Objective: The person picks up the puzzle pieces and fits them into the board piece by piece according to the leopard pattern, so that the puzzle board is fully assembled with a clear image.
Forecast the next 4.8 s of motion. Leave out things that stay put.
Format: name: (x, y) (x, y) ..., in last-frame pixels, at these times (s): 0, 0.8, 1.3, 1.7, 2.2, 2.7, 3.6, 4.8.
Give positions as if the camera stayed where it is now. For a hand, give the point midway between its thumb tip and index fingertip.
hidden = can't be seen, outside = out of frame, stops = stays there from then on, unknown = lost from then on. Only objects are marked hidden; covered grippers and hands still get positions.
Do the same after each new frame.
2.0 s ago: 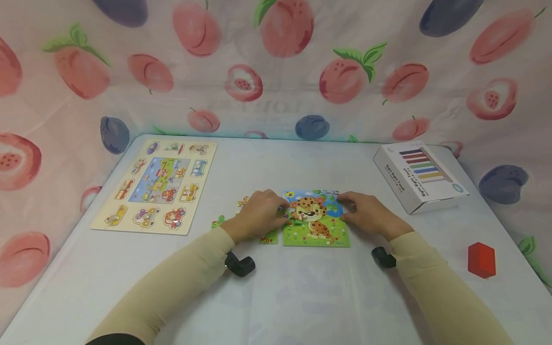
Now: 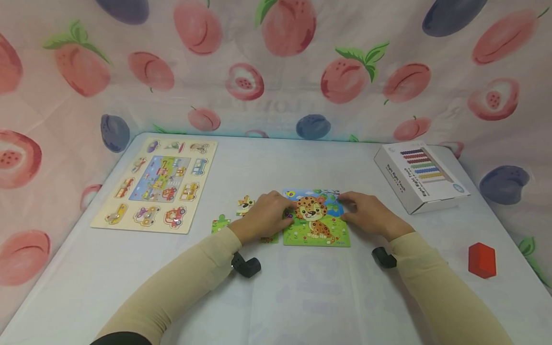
left hand: (297, 215) (297, 217) (297, 215) (297, 215) (297, 216) (297, 216) (268, 206) (244, 206)

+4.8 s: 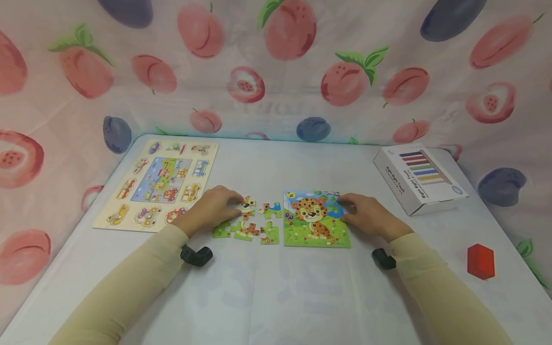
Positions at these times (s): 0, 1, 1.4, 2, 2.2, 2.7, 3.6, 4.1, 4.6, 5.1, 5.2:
jigsaw piece with leopard face: (248, 205) (264, 203) (287, 206) (310, 210) (313, 210) stops
left hand: (245, 207) (262, 204) (284, 209) (307, 214) (310, 215) (314, 217) (314, 217) (314, 217) (308, 211) (288, 207) (285, 207)

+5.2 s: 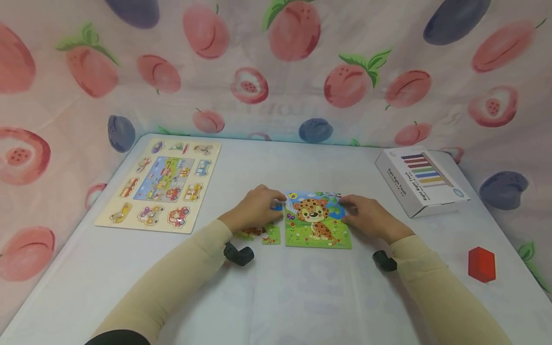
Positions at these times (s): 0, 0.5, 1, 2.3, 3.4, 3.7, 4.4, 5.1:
blue and green jigsaw piece: (277, 208) (277, 208) (275, 209) (295, 207) (334, 213) stops
left hand: (286, 208) (279, 209) (274, 209) (292, 207) (328, 217) stops

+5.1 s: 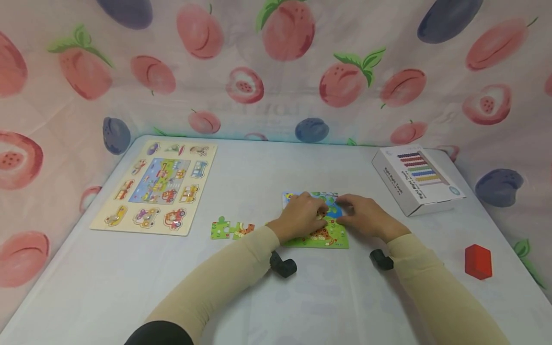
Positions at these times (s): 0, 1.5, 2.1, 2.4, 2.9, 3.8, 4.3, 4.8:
green corner jigsaw piece with leopard tail: (268, 237) (268, 237) (269, 236) (269, 235) (269, 235) (270, 233) (293, 234) (312, 234)
left hand: (328, 217) (283, 216) (272, 228) (272, 232) (271, 232) (273, 229) (291, 231) (312, 232)

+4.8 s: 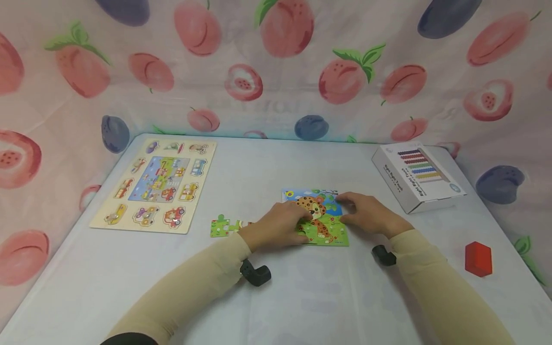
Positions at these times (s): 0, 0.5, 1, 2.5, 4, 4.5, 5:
green corner jigsaw piece with leopard tail: (311, 232) (327, 231) (336, 232) stops
left hand: (311, 230) (324, 232) (332, 230) (335, 229) (308, 224) (273, 222) (252, 226)

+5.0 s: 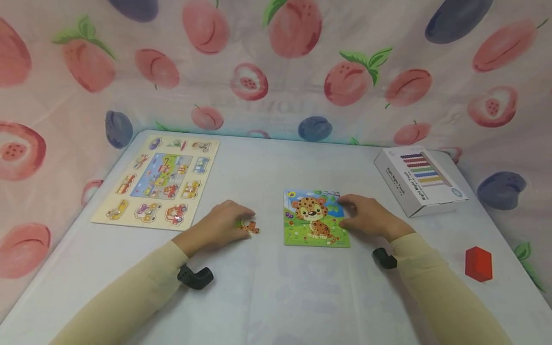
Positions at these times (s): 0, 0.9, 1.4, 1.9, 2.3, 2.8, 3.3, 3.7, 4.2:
jigsaw piece with leopard body and paws: (248, 228) (248, 228) (263, 230) (285, 231) (295, 233) (305, 232) (314, 232) (318, 232) (320, 233)
left hand: (254, 225) (247, 227) (261, 230) (282, 232) (293, 232) (303, 232) (311, 232) (315, 232) (318, 232)

